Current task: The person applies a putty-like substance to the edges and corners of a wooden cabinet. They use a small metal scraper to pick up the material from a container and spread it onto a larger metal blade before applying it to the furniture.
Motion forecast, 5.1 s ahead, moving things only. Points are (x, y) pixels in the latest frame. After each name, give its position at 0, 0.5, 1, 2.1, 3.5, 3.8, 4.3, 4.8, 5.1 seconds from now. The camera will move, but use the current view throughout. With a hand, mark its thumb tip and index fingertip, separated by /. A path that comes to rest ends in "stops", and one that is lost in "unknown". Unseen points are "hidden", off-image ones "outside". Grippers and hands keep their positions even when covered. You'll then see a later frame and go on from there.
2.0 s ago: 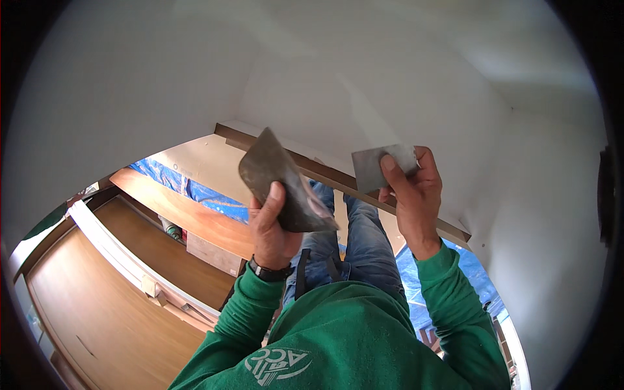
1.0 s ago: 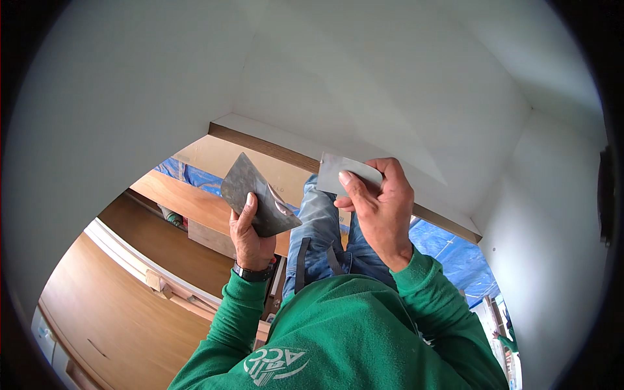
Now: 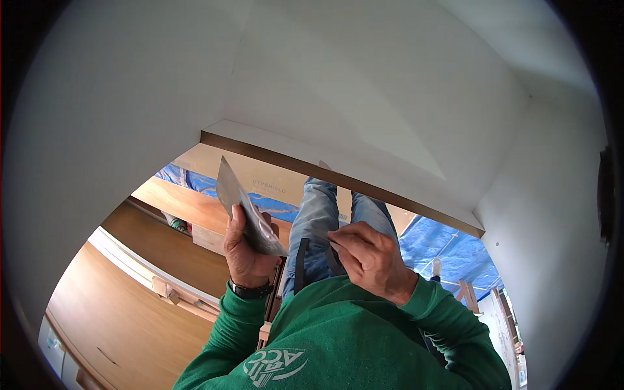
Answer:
large dark metal putty blade: (248, 211) (251, 219) (263, 232) (249, 277) (222, 285) (222, 281) (208, 272) (265, 284) (329, 314)
small metal scraper: (327, 237) (329, 250) (350, 265) (307, 295) (312, 327) (288, 325) (297, 313) (376, 312) (412, 311)
left hand: (232, 208)/(244, 203) (236, 211)/(252, 214) (247, 225)/(264, 230) (236, 275)/(242, 274) (211, 287)/(215, 277) (211, 285)/(214, 277) (199, 275)/(202, 265) (278, 289)/(271, 275) (335, 316)/(337, 311)
right hand: (340, 248)/(335, 237) (341, 258)/(339, 250) (354, 266)/(355, 260) (308, 297)/(309, 291) (313, 329)/(316, 326) (291, 328)/(290, 326) (300, 316)/(301, 310) (374, 315)/(382, 308) (410, 315)/(415, 307)

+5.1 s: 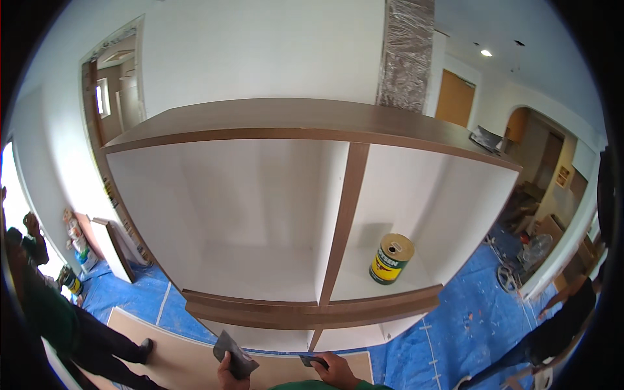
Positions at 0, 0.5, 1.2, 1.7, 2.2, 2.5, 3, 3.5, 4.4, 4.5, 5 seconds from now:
large dark metal putty blade: (235, 355) (254, 357) (209, 336) (217, 312) (226, 304) (215, 295) (231, 241) (252, 145) (242, 127) (223, 115) (224, 153)
small metal scraper: (312, 362) (331, 364) (302, 316) (313, 224) (313, 202) (313, 189) (303, 216) (322, 210) (309, 213) (329, 195) (325, 162)
left hand: (240, 359)/(240, 354) (245, 354)/(253, 350) (201, 333)/(208, 344) (207, 306)/(214, 309) (219, 297)/(224, 302) (209, 287)/(215, 288) (228, 246)/(230, 232) (250, 148)/(260, 137) (247, 126)/(260, 117) (210, 112)/(221, 102) (217, 151)/(211, 145)
right hand: (313, 365)/(312, 358) (333, 366)/(333, 362) (307, 312)/(309, 308) (315, 212)/(332, 160) (290, 185)/(291, 133) (316, 182)/(331, 133) (307, 222)/(311, 196) (320, 231)/(300, 211) (316, 227)/(300, 212) (328, 217)/(314, 199) (326, 179)/(313, 155)

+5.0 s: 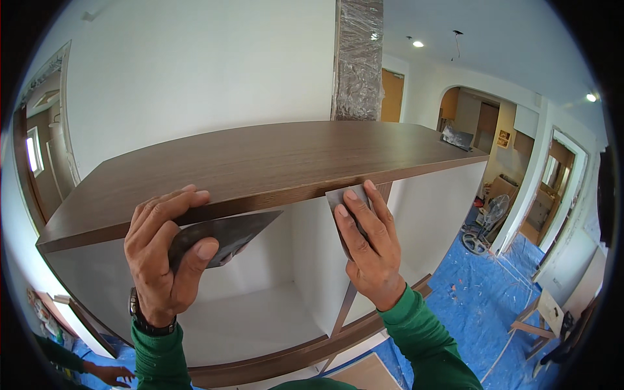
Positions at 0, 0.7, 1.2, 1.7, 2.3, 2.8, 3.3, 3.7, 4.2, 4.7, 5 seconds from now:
small metal scraper: (348, 213) (345, 205) (346, 204) (343, 205) (343, 204) (343, 204) (392, 203) (367, 193) (344, 204) stops
left hand: (217, 243)/(192, 225) (218, 248)/(188, 229) (219, 248)/(189, 233) (218, 250)/(190, 231) (219, 251)/(187, 236) (221, 249)/(184, 252) (217, 249)/(192, 230) (226, 247)/(202, 221) (220, 246)/(190, 251) (216, 254)/(193, 226) (218, 254)/(192, 230)
right hand: (348, 229)/(338, 208) (349, 224)/(336, 198) (346, 221)/(337, 198) (344, 225)/(332, 203) (343, 223)/(335, 200) (343, 221)/(336, 199) (397, 212)/(400, 194) (371, 223)/(373, 207) (343, 223)/(333, 203) (351, 227)/(332, 205) (351, 230)/(330, 205)

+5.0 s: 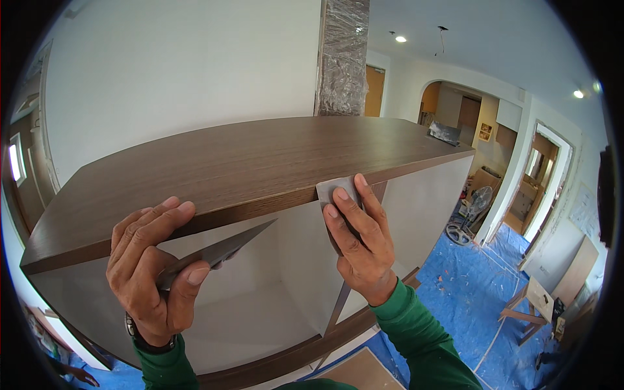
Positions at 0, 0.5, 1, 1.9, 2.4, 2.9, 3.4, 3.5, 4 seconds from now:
large dark metal putty blade: (214, 253) (215, 253) (213, 255) (214, 252) (221, 251) (203, 313) (249, 329) (245, 335) (238, 356)
small metal scraper: (339, 205) (340, 205) (339, 205) (396, 184) (350, 179) (386, 277) (296, 326) (297, 331) (303, 303)
left hand: (213, 271)/(180, 243) (216, 265)/(179, 266) (211, 276)/(180, 244) (213, 270)/(182, 236) (219, 267)/(188, 236) (222, 321)/(207, 282) (246, 329)/(247, 324) (244, 335)/(242, 329) (227, 357)/(227, 348)
right hand: (348, 231)/(327, 207) (341, 221)/(326, 208) (343, 228)/(327, 210) (404, 176)/(405, 152) (352, 160)/(353, 153) (394, 277)/(395, 269) (314, 333)/(299, 320) (309, 337)/(295, 323) (312, 300)/(308, 300)

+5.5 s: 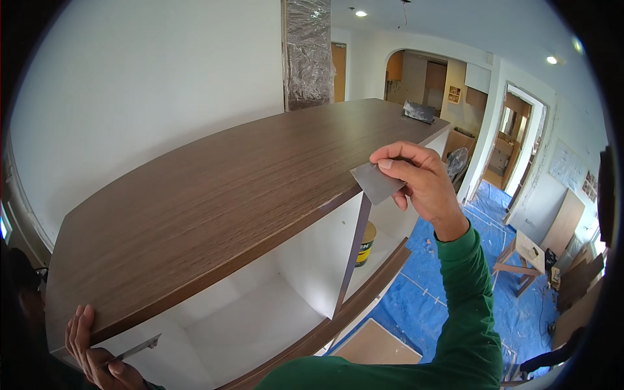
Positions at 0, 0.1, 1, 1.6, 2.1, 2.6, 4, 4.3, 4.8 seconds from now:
large dark metal putty blade: (132, 351) (132, 352) (131, 353) (128, 352) (205, 384) (240, 368) outside stops
small metal scraper: (378, 180) (380, 182) (353, 187) (402, 165) (383, 255) (291, 351) (177, 388) (58, 326) (40, 292)
left hand: (110, 365)/(99, 338) (110, 367)/(102, 344) (104, 365)/(92, 321) (100, 357)/(85, 310) outside/(185, 380) (235, 370)/(230, 364) outside stops
right hand: (385, 161)/(374, 159) (384, 162)/(374, 164) (353, 165)/(348, 171) (414, 151)/(400, 143) (386, 258)/(384, 215) (298, 354)/(289, 352) outside/(165, 378) (64, 333)/(46, 304) (48, 315)/(51, 291)

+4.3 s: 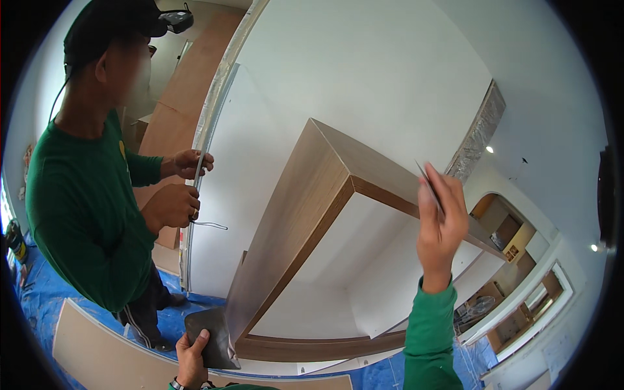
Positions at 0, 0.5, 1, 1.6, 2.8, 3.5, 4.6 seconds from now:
large dark metal putty blade: (212, 338) (203, 340) (210, 343) (213, 355) (210, 363) (214, 361) (213, 358)
small metal scraper: (430, 188) (362, 142) (356, 135) (349, 127) hidden (356, 124) (359, 134)
left hand: (205, 332)/(206, 328) (193, 332)/(197, 330) (205, 337)/(208, 334) (207, 348)/(210, 344) (203, 354)/(210, 357) (206, 353)/(212, 352) (207, 352)/(212, 351)
right hand: (421, 194)/(422, 170) (346, 157)/(351, 151) (341, 155)/(352, 150) (343, 148)/(345, 139) unknown

